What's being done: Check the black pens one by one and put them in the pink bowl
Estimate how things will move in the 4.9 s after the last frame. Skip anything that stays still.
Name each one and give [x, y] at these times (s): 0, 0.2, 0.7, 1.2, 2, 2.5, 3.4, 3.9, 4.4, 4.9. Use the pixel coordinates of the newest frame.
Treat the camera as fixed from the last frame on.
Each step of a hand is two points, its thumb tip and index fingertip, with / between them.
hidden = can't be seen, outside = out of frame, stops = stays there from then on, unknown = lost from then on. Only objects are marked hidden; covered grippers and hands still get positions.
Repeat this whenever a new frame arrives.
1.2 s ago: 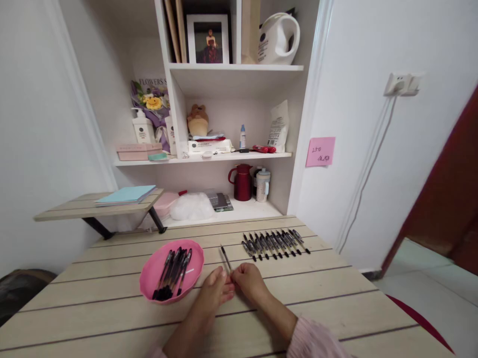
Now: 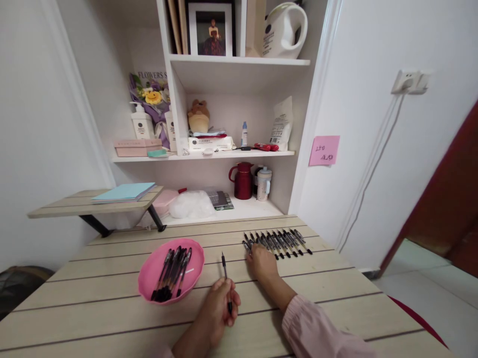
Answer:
black pen: [227, 284] [227, 285] [232, 283] [243, 283] [244, 282] [246, 285] [245, 284] [245, 284] [244, 280] [237, 277]
left hand: [232, 278]/[233, 288] [232, 278]/[233, 289] [238, 283]/[239, 295] [248, 292]/[248, 304] [248, 293]/[248, 305] [250, 296]/[249, 307] [249, 296]/[249, 306] [250, 296]/[249, 306] [248, 293]/[247, 304] [239, 285]/[242, 297]
right hand: [250, 255]/[253, 254] [248, 254]/[252, 253] [253, 260]/[250, 261] [252, 251]/[251, 254] [249, 257]/[247, 263] [250, 259]/[251, 267] [252, 261]/[252, 266] [251, 263]/[252, 267] [252, 255]/[252, 261] [246, 247]/[245, 243]

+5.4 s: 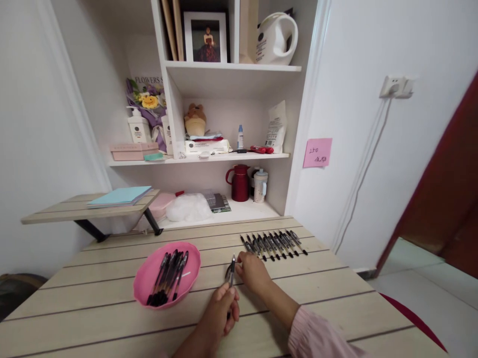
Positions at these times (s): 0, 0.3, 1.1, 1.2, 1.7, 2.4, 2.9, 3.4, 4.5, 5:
black pen: [231, 280] [224, 277] [237, 280] [238, 279] [240, 278] [237, 281] [236, 281] [160, 265] hidden hidden
black pen: [249, 249] [249, 249] [249, 249] [249, 249] [249, 249] [249, 249] [249, 249] [249, 249] [234, 261] [222, 294]
clear and black pen cap: [229, 271] [233, 269] [247, 261] [249, 260] [251, 263] [242, 263] [241, 262] [164, 252] hidden hidden
left hand: [236, 287]/[238, 299] [229, 282]/[230, 292] [240, 293]/[240, 306] [241, 294]/[241, 307] [242, 295]/[242, 307] [239, 294]/[241, 305] [238, 292]/[240, 297] [157, 274]/[158, 282] [227, 283]/[227, 276] [223, 278]/[225, 279]
right hand: [238, 270]/[238, 266] [230, 276]/[228, 271] [244, 264]/[241, 255] [247, 262]/[240, 250] [250, 265]/[242, 244] [238, 267]/[238, 259] [237, 269]/[236, 265] [235, 273]/[237, 278] [245, 274]/[246, 281] [258, 255]/[259, 258]

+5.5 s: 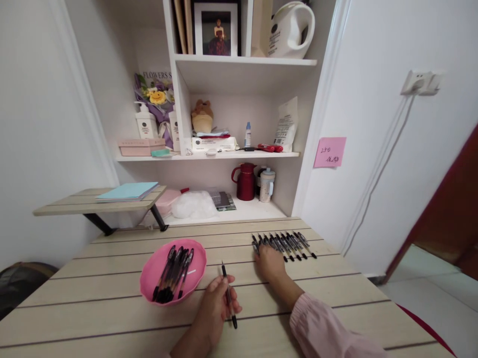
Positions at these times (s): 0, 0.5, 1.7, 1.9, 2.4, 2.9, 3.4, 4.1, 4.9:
black pen: [229, 295] [230, 302] [243, 287] [243, 286] [244, 287] [244, 285] [245, 287] stops
left hand: [228, 278]/[232, 278] [235, 284]/[240, 286] [244, 291]/[248, 299] stops
right hand: [259, 255]/[260, 256] [256, 271]/[255, 276] [252, 265]/[251, 266] [248, 268]/[250, 270] [247, 273]/[248, 271] [250, 275]/[245, 270] [249, 280]/[246, 276] [248, 279]/[248, 278] [247, 278]/[254, 282]

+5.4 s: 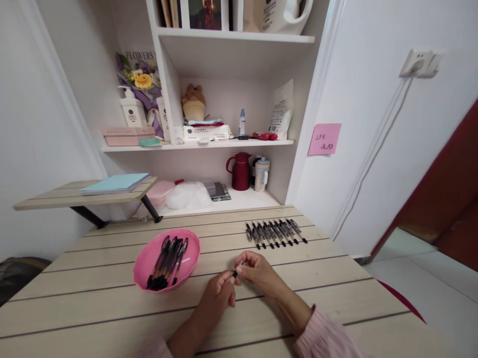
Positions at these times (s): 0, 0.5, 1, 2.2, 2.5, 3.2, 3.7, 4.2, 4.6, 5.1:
black pen: [233, 276] [233, 274] [230, 271] [231, 267] [231, 268] [229, 272] [231, 275] [233, 274] [232, 271] [164, 250]
clear and black pen cap: [249, 236] [249, 236] [249, 236] [247, 243] [244, 245] [235, 260] [237, 262] [242, 261] [240, 261] [166, 244]
left hand: [235, 279]/[239, 286] [234, 279]/[239, 285] [231, 276]/[234, 286] [230, 274]/[235, 278] [232, 275]/[236, 279] [230, 279]/[234, 286] [232, 280]/[233, 287] [233, 281]/[237, 284] [230, 278]/[234, 278] [166, 255]/[166, 258]
right hand: [237, 269]/[240, 268] [237, 266]/[236, 266] [233, 271]/[232, 259] [243, 247]/[246, 251] [240, 247]/[242, 244] [229, 264]/[231, 265] [230, 263]/[233, 268] [239, 257]/[235, 259] [245, 251]/[241, 254] [240, 258]/[239, 264]

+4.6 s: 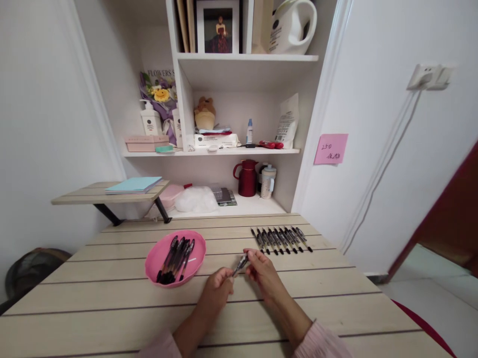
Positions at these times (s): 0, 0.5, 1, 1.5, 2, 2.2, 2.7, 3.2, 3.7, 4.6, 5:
black pen: [236, 271] [173, 247] hidden hidden hidden hidden hidden hidden hidden hidden hidden
black pen: [258, 242] [258, 242] [256, 238] [245, 251] [226, 268] [226, 269] [226, 269] [227, 272] [239, 264] stops
clear and black pen cap: [243, 261] [176, 241] hidden hidden hidden hidden hidden hidden hidden hidden hidden
left hand: [233, 277]/[238, 278] [175, 251]/[175, 255] [233, 265]/[236, 263] [236, 266]/[234, 264] [228, 261]/[228, 259] [228, 261]/[228, 259] [229, 262]/[229, 259] [232, 262]/[235, 262] [242, 271]/[244, 270] [242, 274]/[247, 276] [242, 274]/[247, 273]
right hand: [249, 252]/[245, 255] [244, 258]/[243, 265] [261, 253]/[263, 255] [256, 262]/[256, 268] [265, 249]/[265, 252] [262, 247]/[265, 247] [264, 248]/[264, 249] [248, 276]/[247, 272] [251, 248]/[251, 250] [246, 252]/[248, 259] [246, 255]/[243, 256]

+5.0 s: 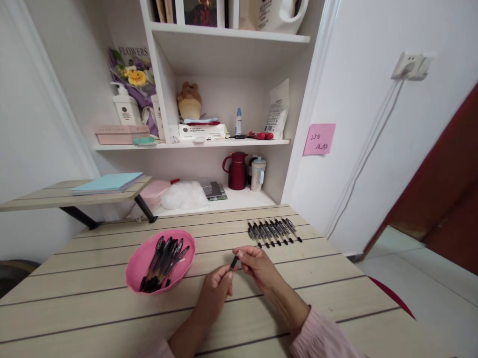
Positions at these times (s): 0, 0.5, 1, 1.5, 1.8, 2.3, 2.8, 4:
left hand: [234, 274]/[238, 271] [234, 277]/[240, 275] [235, 274]/[240, 273] [232, 277]/[239, 279] [233, 272]/[240, 279] [231, 272]/[236, 284] [233, 270]/[238, 274] [233, 271]/[238, 280]
right hand: [237, 254]/[234, 254] [235, 255]/[237, 261] [241, 249]/[235, 252] [236, 256]/[236, 259] [236, 257]/[236, 261] [237, 252]/[234, 260] [237, 256]/[234, 256] [235, 265]/[233, 258]

